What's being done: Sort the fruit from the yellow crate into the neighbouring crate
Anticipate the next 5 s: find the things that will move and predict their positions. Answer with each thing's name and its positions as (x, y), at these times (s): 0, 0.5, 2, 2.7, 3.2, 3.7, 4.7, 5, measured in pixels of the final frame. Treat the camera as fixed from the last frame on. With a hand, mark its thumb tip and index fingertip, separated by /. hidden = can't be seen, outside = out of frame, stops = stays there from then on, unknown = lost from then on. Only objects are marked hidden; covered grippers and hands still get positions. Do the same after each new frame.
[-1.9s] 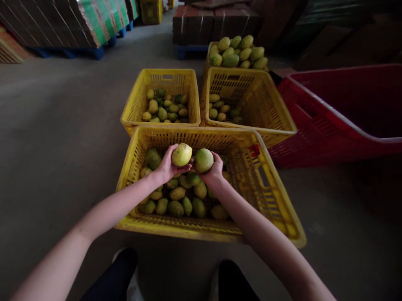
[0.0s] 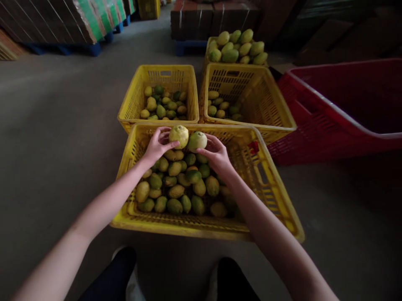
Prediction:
bumpy yellow lemon: (179, 136) (180, 136) (178, 147) (167, 141) (190, 176) (277, 64) hidden hidden
pale green lemon: (197, 141) (200, 139) (201, 149) (164, 52) hidden hidden hidden hidden
left hand: (181, 142)/(172, 131) (172, 134)/(170, 132) (172, 134)/(184, 138) (160, 131)/(172, 135) (193, 162)/(198, 169) (251, 58)/(258, 69) (172, 187)/(170, 187) (173, 185)/(171, 184)
right hand: (197, 149)/(204, 137) (205, 140)/(208, 134) (202, 139)/(193, 144) (190, 50)/(191, 59) (293, 194)/(279, 191) (337, 256)/(313, 248) (203, 161)/(205, 158) (209, 170)/(211, 163)

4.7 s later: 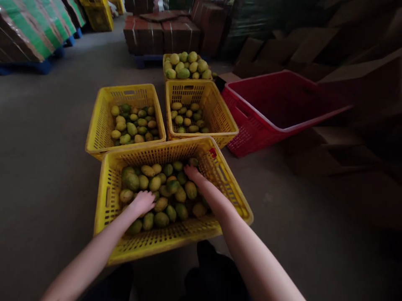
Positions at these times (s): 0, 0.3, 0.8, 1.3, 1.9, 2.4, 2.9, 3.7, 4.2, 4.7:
large green lemon: (133, 181) (133, 181) (133, 181) (140, 183) (141, 162) (148, 171) (145, 167) (147, 168) (149, 171) (150, 171)
smooth yellow lemon: hidden (186, 174) (195, 150) (181, 167) (172, 164) (171, 167) (171, 165) (171, 172) (175, 176) (174, 177)
left hand: (155, 204)/(154, 203) (155, 201)/(154, 201) (133, 184)/(131, 180) (147, 184)/(141, 176) (135, 152)/(144, 153) (144, 159)/(154, 161) (141, 161)/(147, 158) (147, 157)/(151, 157) (150, 155)/(155, 160) (150, 157)/(155, 161)
right hand: (179, 171)/(180, 167) (184, 179)/(185, 172) (205, 138)/(190, 145) (180, 162)/(180, 161) (163, 171)/(166, 156) (162, 176)/(174, 160) (172, 156)/(172, 162) (175, 162)/(169, 164) (174, 164)/(169, 170) (171, 166)/(168, 171)

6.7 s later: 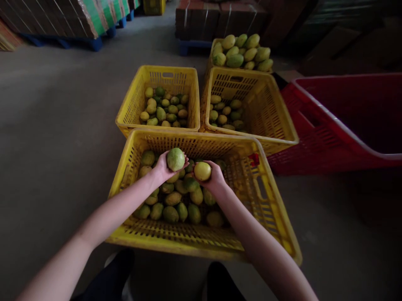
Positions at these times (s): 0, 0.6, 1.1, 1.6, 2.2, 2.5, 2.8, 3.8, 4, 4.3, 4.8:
large green lemon: (176, 159) (173, 160) (173, 161) (178, 167) (179, 160) (180, 161) (182, 142) (185, 147) (181, 150) (178, 152) (177, 153)
smooth yellow lemon: (202, 171) (215, 167) (207, 167) (201, 169) (200, 162) (198, 162) (207, 151) (207, 147) (202, 151) (197, 151) (196, 153)
left hand: (172, 152)/(181, 149) (170, 150)/(178, 148) (170, 151)/(177, 149) (175, 156)/(184, 155) (173, 154)/(181, 154) (175, 154)/(184, 158) (183, 138)/(182, 132) (178, 140)/(182, 129) (177, 140)/(183, 135) (174, 140)/(179, 138) (176, 142)/(180, 141)
right hand: (203, 161)/(200, 160) (221, 160)/(219, 159) (209, 156)/(205, 156) (201, 157)/(200, 159) (204, 155)/(199, 155) (200, 154)/(194, 158) (196, 159)/(210, 141) (212, 155)/(215, 146) (209, 156)/(207, 145) (203, 151)/(201, 146) (198, 153)/(202, 152)

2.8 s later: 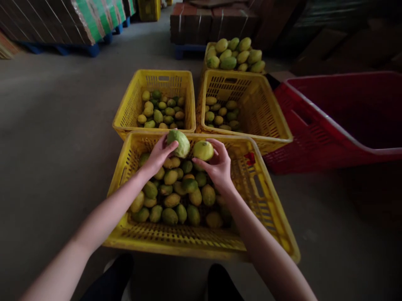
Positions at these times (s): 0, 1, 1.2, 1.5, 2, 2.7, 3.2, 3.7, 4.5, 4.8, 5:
large green lemon: (178, 143) (181, 148) (178, 151) (175, 153) (174, 154) (171, 156) (173, 157) (173, 158) (174, 154) (176, 155) (177, 157)
smooth yellow lemon: (203, 150) (203, 147) (197, 151) (194, 151) (192, 154) (189, 157) (190, 161) (190, 161) (192, 164) (195, 164) (196, 164)
left hand: (179, 139)/(178, 133) (174, 141)/(178, 131) (173, 141)/(180, 136) (170, 142)/(175, 139) (173, 143)/(176, 142) (166, 147)/(171, 144) (169, 146)/(174, 147) (169, 149)/(174, 150) (169, 147)/(178, 150) (171, 150)/(178, 150) (173, 147)/(182, 149)
right hand: (193, 159)/(206, 141) (207, 155)/(210, 145) (204, 155)/(202, 145) (199, 151)/(197, 147) (195, 154)/(198, 152) (192, 161)/(195, 154) (188, 161)/(189, 154) (191, 156)/(191, 157) (190, 156)/(188, 158) (199, 154)/(196, 158) (200, 151)/(196, 157)

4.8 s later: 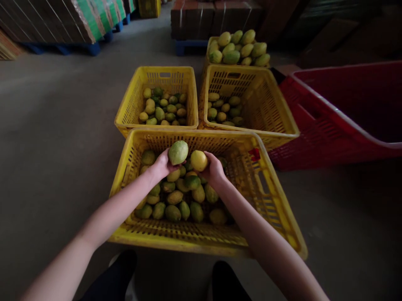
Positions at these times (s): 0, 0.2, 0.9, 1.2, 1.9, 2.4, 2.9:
large green lemon: (178, 152) (179, 154) (176, 154) (176, 156) (179, 162) (173, 150) (176, 151)
smooth yellow lemon: (199, 161) (199, 160) (200, 162) (203, 167) (206, 169) (198, 156) (198, 153)
left hand: (173, 147)/(181, 147) (176, 143)/(184, 146) (173, 142)/(184, 144) (174, 141)/(183, 143) (183, 148)/(189, 158) (167, 143)/(181, 141) (169, 145)/(181, 146)
right hand: (202, 150)/(199, 154) (203, 148)/(199, 154) (201, 148)/(195, 154) (204, 147)/(199, 158) (208, 152)/(202, 162) (202, 151)/(195, 150) (203, 150)/(193, 150)

